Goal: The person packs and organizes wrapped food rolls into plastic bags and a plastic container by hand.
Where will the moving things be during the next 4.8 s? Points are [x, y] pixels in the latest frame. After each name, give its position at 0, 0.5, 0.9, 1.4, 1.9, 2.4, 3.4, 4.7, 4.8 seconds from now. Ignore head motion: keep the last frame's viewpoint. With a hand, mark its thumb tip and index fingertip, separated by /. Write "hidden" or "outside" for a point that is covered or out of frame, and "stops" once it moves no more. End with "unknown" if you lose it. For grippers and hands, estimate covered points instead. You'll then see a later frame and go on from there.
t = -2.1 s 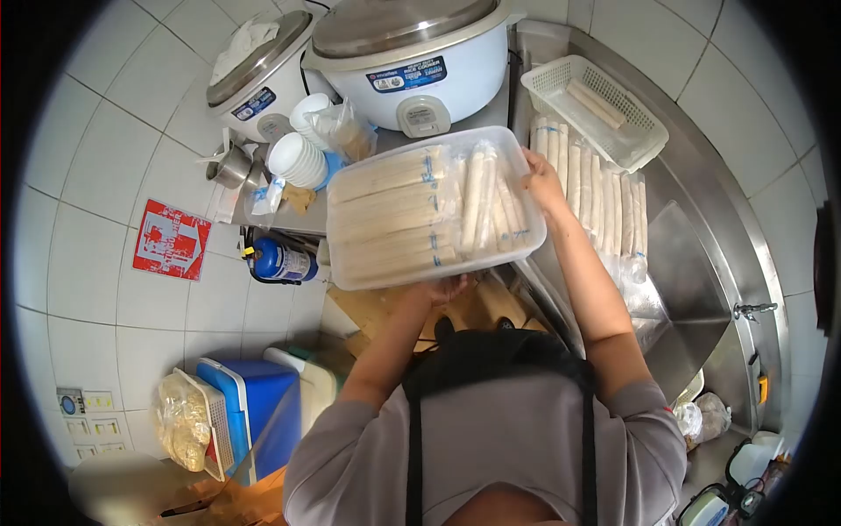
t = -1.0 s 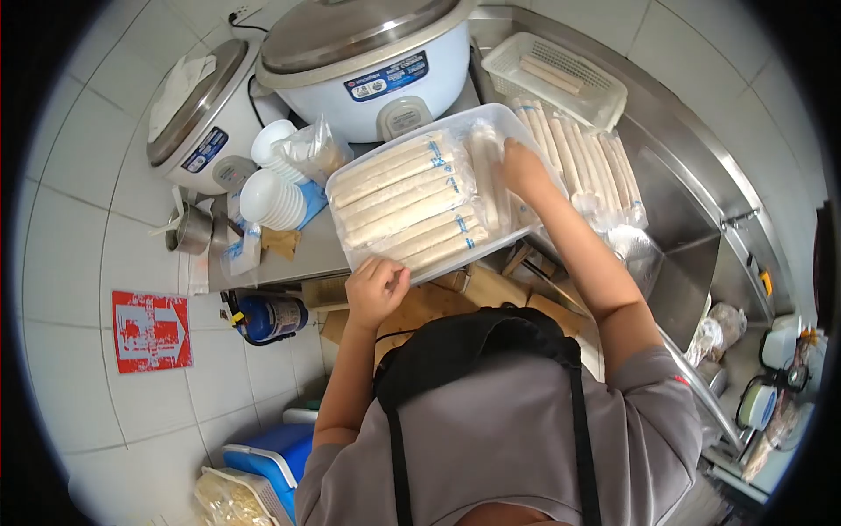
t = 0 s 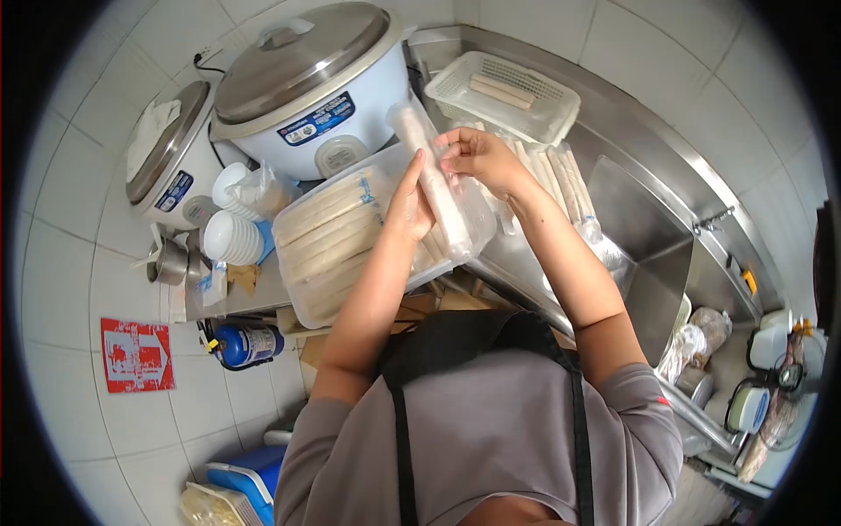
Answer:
clear plastic bag with a roll: [431, 181] [319, 212] [308, 247] [309, 233] [296, 230] [310, 238] [306, 256] [314, 252] [324, 242]
pale food roll: hidden [355, 233] [361, 255] [378, 265] [378, 269] [376, 268] [376, 275] [358, 258] [358, 258]
left hand: [420, 152]/[443, 151] [330, 236]/[338, 229] [344, 278]/[322, 255] [362, 289]/[350, 267] [362, 290]/[347, 262] [362, 291]/[346, 265] [344, 284]/[344, 262] [343, 287]/[325, 277] [355, 294]/[339, 281]
right hand: [443, 165]/[434, 144] [324, 171]/[309, 177] [300, 209]/[289, 215] [285, 176]/[276, 184] [254, 141]/[245, 143] [334, 232]/[333, 227] [406, 254]/[387, 246] [372, 231]/[356, 221] [401, 183]/[390, 171]

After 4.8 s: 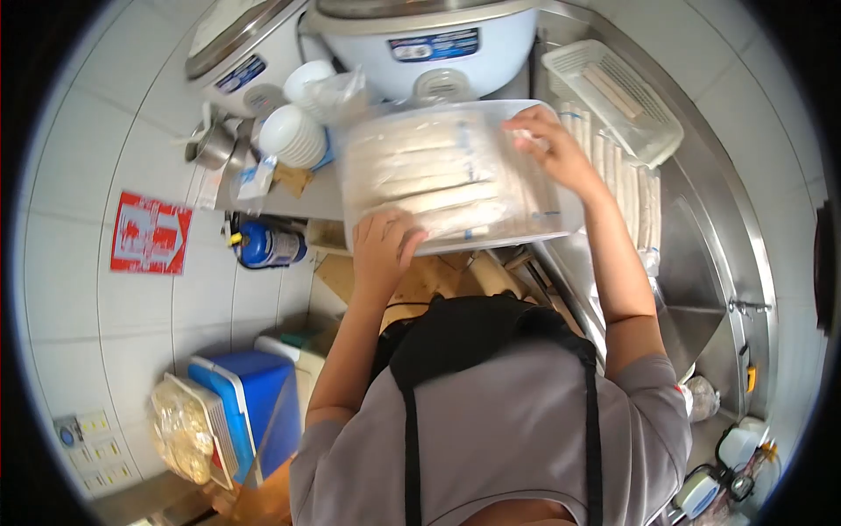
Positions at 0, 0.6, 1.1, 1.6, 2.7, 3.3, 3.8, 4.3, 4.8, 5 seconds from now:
clear plastic bag with a roll: [423, 178] [439, 168] [439, 166] [438, 169] [420, 189] [418, 196] [414, 189] [412, 189] [419, 186] [420, 190]
pale food roll: [614, 89] [614, 89] [608, 82] [606, 85] [425, 130] [395, 194] [397, 207] stops
left hand: [422, 238]/[411, 219] [440, 233]/[427, 207] [440, 231]/[429, 205] [438, 232]/[428, 206] [424, 240]/[414, 215] [420, 247]/[411, 218] [413, 244]/[412, 221] [429, 228]/[425, 205] [425, 228]/[420, 208] [425, 234]/[420, 213]
right hand: [514, 144]/[506, 128] [625, 97]/[623, 90] [607, 88]/[612, 82] [604, 90]/[612, 92] [451, 143]/[447, 126] [423, 161]/[422, 156] [474, 233]/[452, 210] [476, 232]/[456, 214] [441, 206]/[437, 195] [446, 151]/[447, 128]

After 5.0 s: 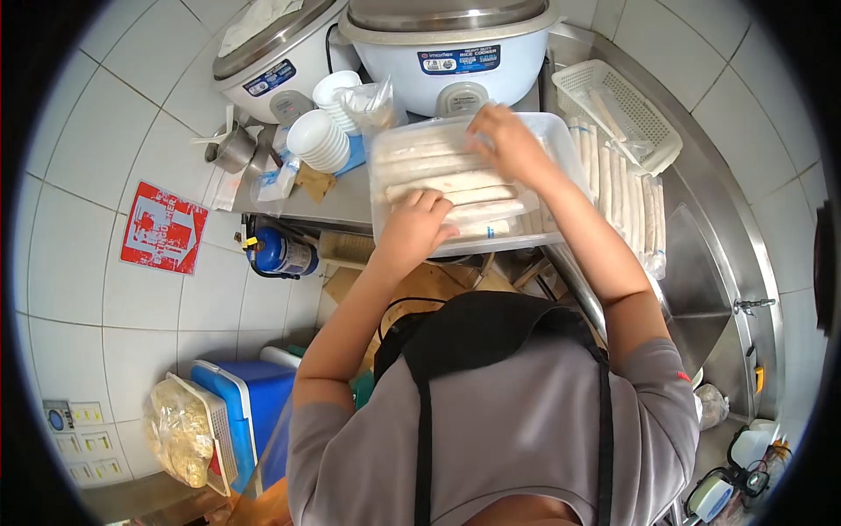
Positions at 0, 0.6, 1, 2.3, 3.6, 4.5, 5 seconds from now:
clear plastic bag with a roll: [449, 187] [432, 195] [449, 214] [434, 199] [429, 210] [289, 310] [263, 337]
pale food roll: [463, 197] hidden hidden [443, 204] [485, 157] [473, 165] [449, 171]
pale food roll: [444, 183] hidden hidden [525, 167] [485, 175] [520, 254] [462, 239]
left hand: [452, 229]/[448, 208] [451, 230]/[447, 211] [452, 216]/[446, 215] [415, 232]/[407, 220] [435, 235]/[422, 214] [278, 369]/[282, 369] [254, 381]/[259, 385]
right hand: [473, 152]/[474, 132] [484, 155]/[471, 138] [473, 170]/[463, 168] [542, 175]/[546, 152] [490, 147]/[477, 140] [488, 186]/[478, 172] [483, 188]/[464, 162]

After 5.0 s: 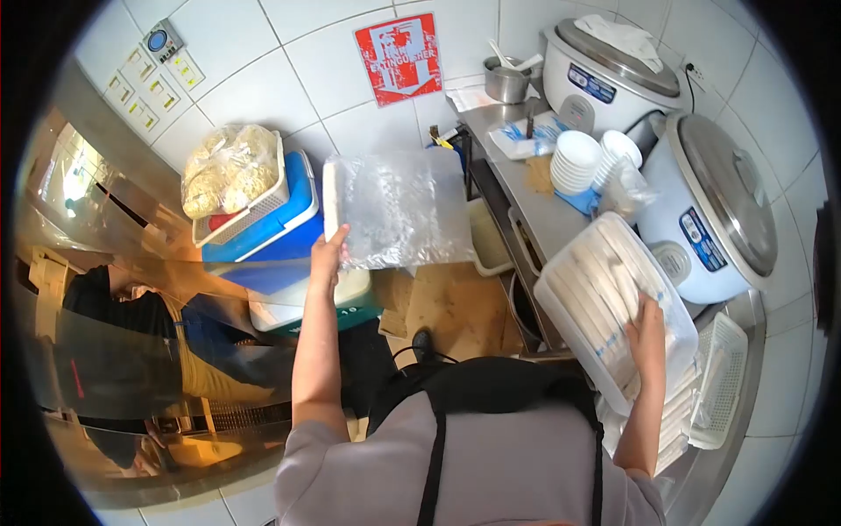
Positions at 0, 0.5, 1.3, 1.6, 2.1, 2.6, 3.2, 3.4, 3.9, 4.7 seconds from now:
clear plastic bag with a roll: [392, 210] [378, 178] [355, 219] [332, 225] [347, 179] [346, 137] [321, 142] [319, 139] [329, 154] [545, 264]
pale food roll: [627, 292] [609, 317] stops
pale food roll: [626, 349] [618, 332] hidden hidden hidden hidden hidden hidden hidden [653, 364]
left hand: [346, 224]/[342, 230] [340, 187]/[337, 192] [338, 211]/[333, 202] [320, 228]/[310, 212] [319, 229]/[314, 229] [306, 250]/[304, 255] [304, 242]/[302, 247] [306, 240]/[305, 244] [347, 210]/[357, 214] [577, 166]/[594, 190]
right hand: [630, 326]/[642, 300] [615, 334]/[628, 318] [352, 203]/[344, 193] [330, 216]/[317, 209] [355, 149]/[347, 148] [365, 141]/[359, 137] [350, 149]/[340, 146] [350, 148]/[341, 145] [347, 158]/[339, 149] [513, 340]/[524, 318]

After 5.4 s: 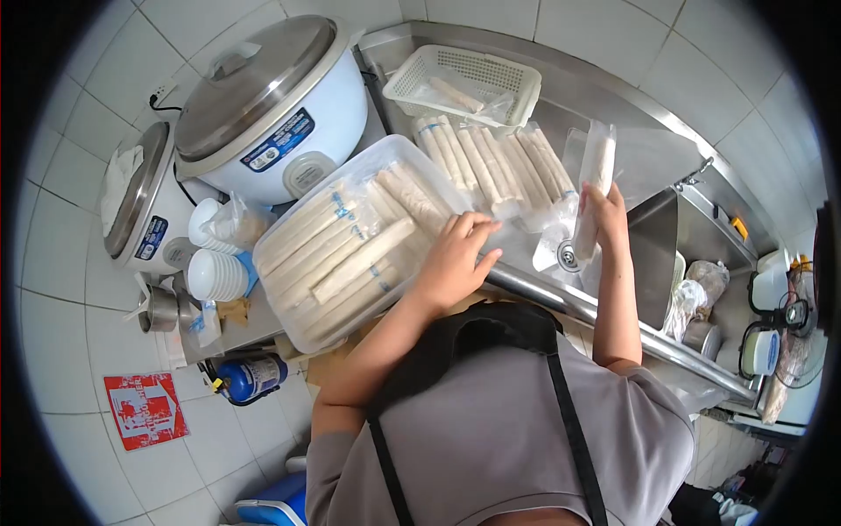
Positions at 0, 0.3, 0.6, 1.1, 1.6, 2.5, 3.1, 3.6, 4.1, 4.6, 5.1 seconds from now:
clear plastic bag with a roll: [594, 178] [517, 105] [472, 122] [465, 126] [468, 143] [472, 134] [497, 135] [498, 144] [499, 144] [502, 147] [493, 138]
pale food roll: [413, 200] [413, 200] [413, 201] [415, 202] [416, 203] [530, 124] [520, 142] [473, 123] [457, 149] [472, 153] [478, 156]
left hand: [497, 252]/[498, 222] [503, 185]/[504, 175] [459, 136]/[464, 128] [456, 158]/[460, 155] [387, 125]/[388, 118] [488, 172]/[490, 164] [486, 170]/[491, 153] [477, 182]/[474, 154] [474, 169]/[471, 166] [466, 174]/[466, 148] [466, 166]/[461, 152]
right hand: [585, 184]/[586, 181] [502, 141]/[498, 128] [471, 175]/[467, 157] [486, 155]/[482, 154] [412, 195]/[411, 181] [529, 126]/[520, 112] [524, 154]/[522, 137] [486, 130]/[478, 116] [475, 152]/[457, 143] [479, 161]/[467, 148] [502, 160]/[483, 145]

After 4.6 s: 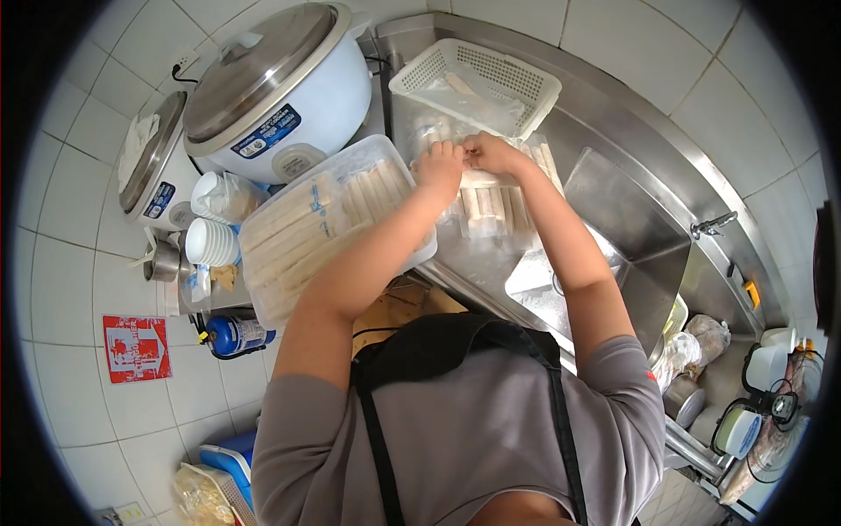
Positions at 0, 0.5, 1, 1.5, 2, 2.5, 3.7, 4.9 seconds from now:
clear plastic bag with a roll: [481, 163] [468, 153] [456, 145] [460, 147] [434, 146] [434, 146] [475, 137] [495, 179]
pale food roll: [322, 259] hidden hidden hidden [316, 258] [391, 171] [464, 140] [496, 181]
left hand: [450, 183]/[453, 155] [449, 175]/[449, 159] [450, 147]/[445, 150] [457, 153]/[450, 137] [315, 230]/[314, 220] [382, 196]/[375, 172] [459, 123]/[466, 72] [477, 147]/[474, 142]
right hand: [466, 171]/[457, 156] [489, 175]/[472, 154] [480, 158]/[475, 145] [478, 153]/[473, 142] [366, 238]/[352, 225] [424, 177]/[418, 156] [514, 138]/[504, 126] [476, 165]/[476, 168]

